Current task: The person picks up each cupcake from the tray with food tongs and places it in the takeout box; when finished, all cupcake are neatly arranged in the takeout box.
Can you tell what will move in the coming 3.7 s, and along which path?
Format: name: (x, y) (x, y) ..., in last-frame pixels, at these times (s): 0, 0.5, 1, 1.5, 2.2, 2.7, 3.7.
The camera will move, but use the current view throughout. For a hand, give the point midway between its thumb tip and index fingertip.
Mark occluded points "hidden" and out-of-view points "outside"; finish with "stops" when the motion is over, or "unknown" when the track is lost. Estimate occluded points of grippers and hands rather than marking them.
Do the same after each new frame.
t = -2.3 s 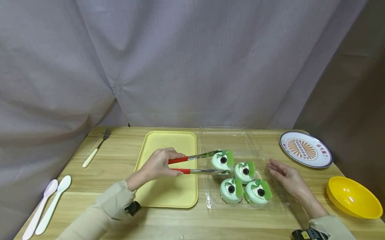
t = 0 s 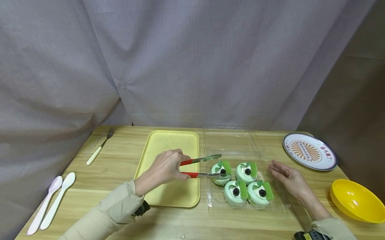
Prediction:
red-handled metal tongs: (197, 168) (200, 170) (201, 168) (201, 168) (200, 165) (199, 165) (164, 145)
left hand: (196, 169) (200, 170) (200, 168) (201, 168) (200, 165) (199, 164) (165, 149)

